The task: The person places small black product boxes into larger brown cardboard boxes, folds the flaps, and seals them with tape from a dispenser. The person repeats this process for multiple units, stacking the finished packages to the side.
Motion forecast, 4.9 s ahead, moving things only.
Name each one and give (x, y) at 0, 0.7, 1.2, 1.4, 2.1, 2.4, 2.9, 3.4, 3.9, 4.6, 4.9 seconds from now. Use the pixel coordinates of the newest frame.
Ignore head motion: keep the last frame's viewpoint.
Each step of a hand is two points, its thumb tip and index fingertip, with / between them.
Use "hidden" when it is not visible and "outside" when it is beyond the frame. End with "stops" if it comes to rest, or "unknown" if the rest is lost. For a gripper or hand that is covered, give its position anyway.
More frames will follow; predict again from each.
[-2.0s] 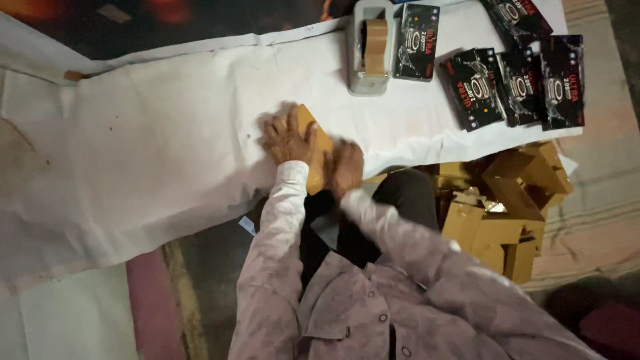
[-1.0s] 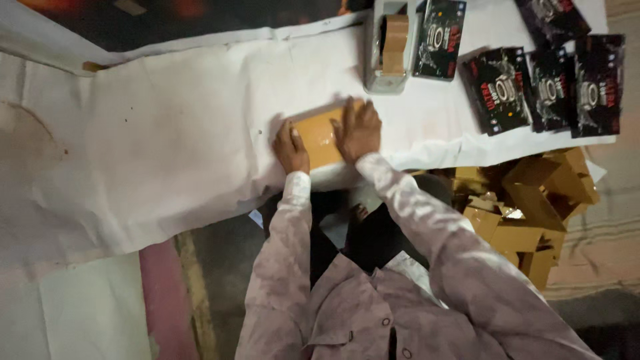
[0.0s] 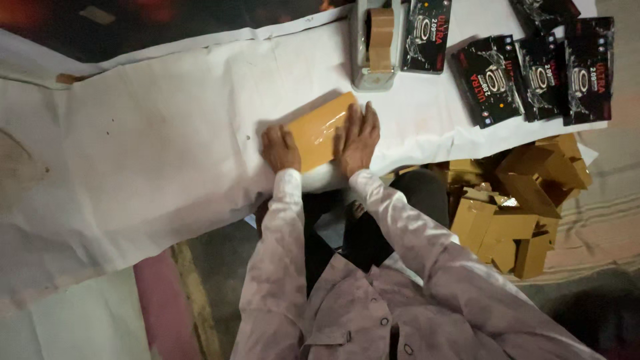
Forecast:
taped brown cardboard box: (319, 132) (319, 112) (326, 121) (332, 127) (332, 123) (323, 118) (326, 116) (342, 140) (441, 160) (592, 246) (603, 208)
left hand: (285, 128)/(276, 124) (297, 118)/(289, 119) (276, 87)/(279, 80) (278, 90)/(281, 86) (305, 97)/(293, 91) (309, 120)/(289, 105) (308, 108)/(288, 103) (329, 136)/(307, 128) (394, 172)/(382, 154) (338, 200)/(339, 196) (341, 199)/(341, 195)
right hand: (339, 128)/(358, 106) (342, 115)/(338, 94) (300, 132)/(296, 96) (326, 180)/(317, 141) (331, 162)/(351, 128) (339, 103)/(358, 79) (346, 94)/(363, 83) (365, 140)/(386, 122) (499, 175)/(496, 167) (601, 240)/(592, 240) (573, 207)/(590, 210)

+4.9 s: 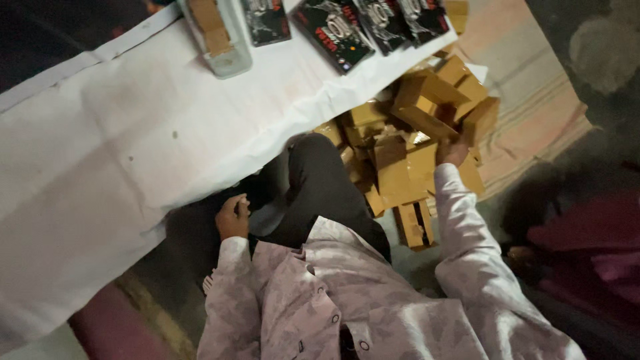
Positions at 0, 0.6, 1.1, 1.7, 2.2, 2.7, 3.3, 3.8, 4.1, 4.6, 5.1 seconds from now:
brown cardboard box with flaps: (428, 103) (436, 81) (187, 113) (171, 124) (182, 123) (168, 128) (178, 126) (168, 141) (165, 144) (175, 143) (181, 123)
black Ultra product box: (333, 32) (333, 32) (333, 32) (307, 18) (144, 134) (160, 130) (161, 126) (168, 137) (157, 147) hidden hidden
left hand: (243, 198)/(244, 194) (231, 186)/(235, 181) (181, 152)/(162, 145) (156, 151)/(121, 142) (138, 144)/(139, 141) (191, 149)/(126, 101) (183, 156)/(141, 114) (186, 140)/(179, 133) (165, 174)/(136, 163) (181, 161)/(143, 145) (209, 149)/(163, 111)
right hand: (446, 129)/(460, 127) (412, 111)/(415, 103) (231, 147)/(224, 133) (314, 62)/(325, 13) (181, 132)/(155, 123) (183, 143)/(139, 107) (220, 102)/(218, 95) (191, 162)/(191, 139) (199, 155)/(203, 134) (209, 128)/(221, 113) (236, 106)/(235, 100)

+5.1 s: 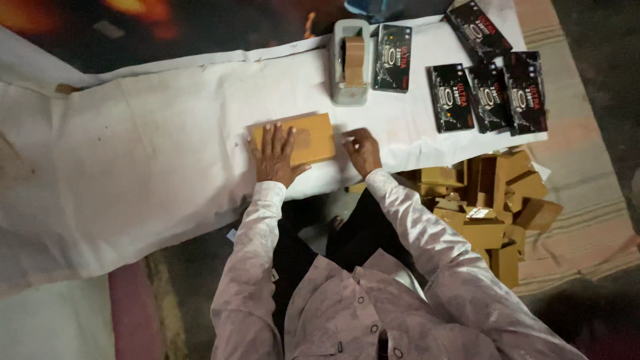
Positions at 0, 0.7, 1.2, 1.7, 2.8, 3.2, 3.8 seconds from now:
brown cardboard box with flaps: (294, 141) (292, 137) (316, 124) (315, 126) (314, 124) (312, 127) (313, 139)
strip of brown tape: hidden hidden (358, 72) (362, 70) (359, 95) (366, 110) (311, 124)
left hand: (310, 169)/(291, 128) (314, 166)/(296, 122) (340, 152)/(342, 98) (335, 152)/(340, 96) (336, 150)/(336, 89) (334, 153)/(307, 99) (321, 162)/(287, 103)
right hand: (344, 142)/(345, 137) (354, 119)/(355, 113) (360, 72)/(367, 82) (363, 75)/(366, 83) (358, 103)/(360, 107) (372, 119)/(371, 122) (315, 137)/(323, 126)

